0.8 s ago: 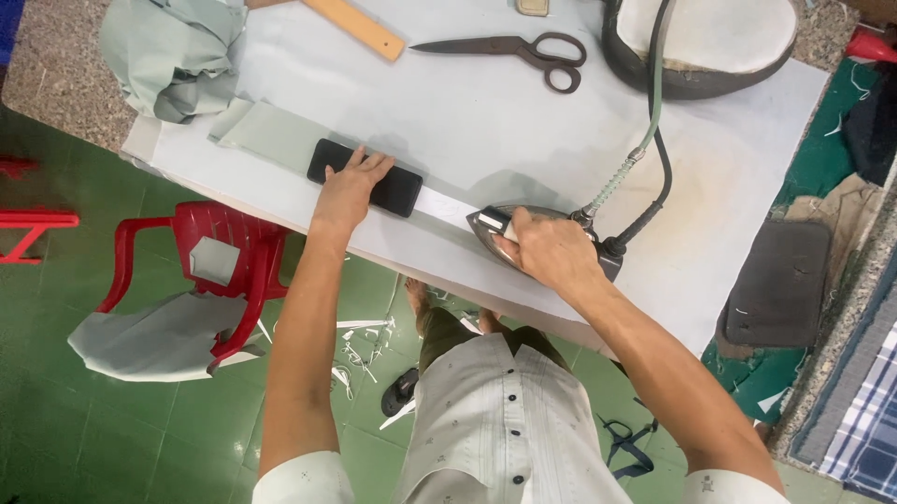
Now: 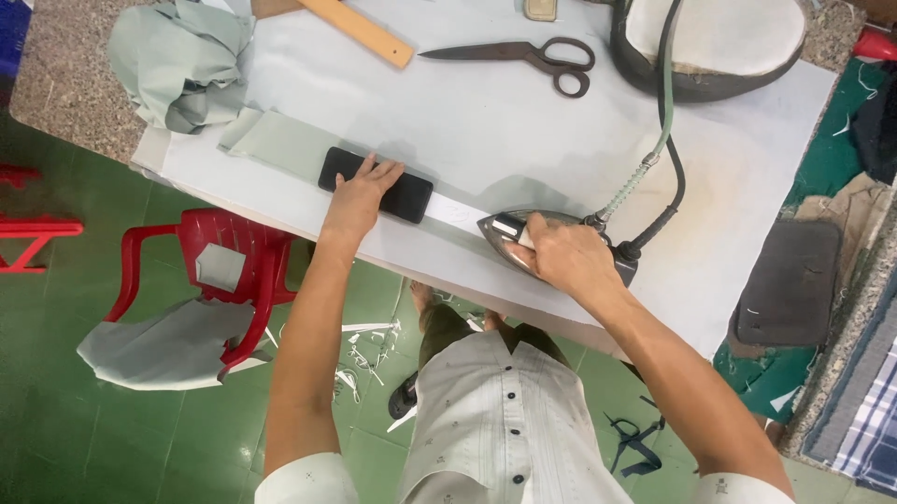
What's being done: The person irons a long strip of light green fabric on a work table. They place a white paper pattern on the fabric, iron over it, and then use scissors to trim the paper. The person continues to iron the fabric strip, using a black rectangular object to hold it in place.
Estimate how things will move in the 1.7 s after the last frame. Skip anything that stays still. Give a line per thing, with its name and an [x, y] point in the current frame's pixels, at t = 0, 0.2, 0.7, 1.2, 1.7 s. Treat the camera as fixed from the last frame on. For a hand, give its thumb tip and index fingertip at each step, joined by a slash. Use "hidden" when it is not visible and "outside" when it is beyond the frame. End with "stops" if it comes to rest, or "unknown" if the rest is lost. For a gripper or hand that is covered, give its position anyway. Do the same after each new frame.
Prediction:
black smartphone: [376, 186] [374, 185] [310, 148] [307, 148] [467, 214]
steam iron: [555, 248] [552, 249] [512, 235] [472, 222] [623, 271]
left hand: [366, 215]/[401, 170] [367, 212]/[396, 166] [310, 177]/[335, 130] [310, 177]/[331, 130] [466, 241]/[497, 205]
right hand: [512, 249]/[541, 240] [510, 248]/[539, 235] [470, 234]/[497, 216] [429, 219]/[460, 212] [592, 250]/[622, 252]

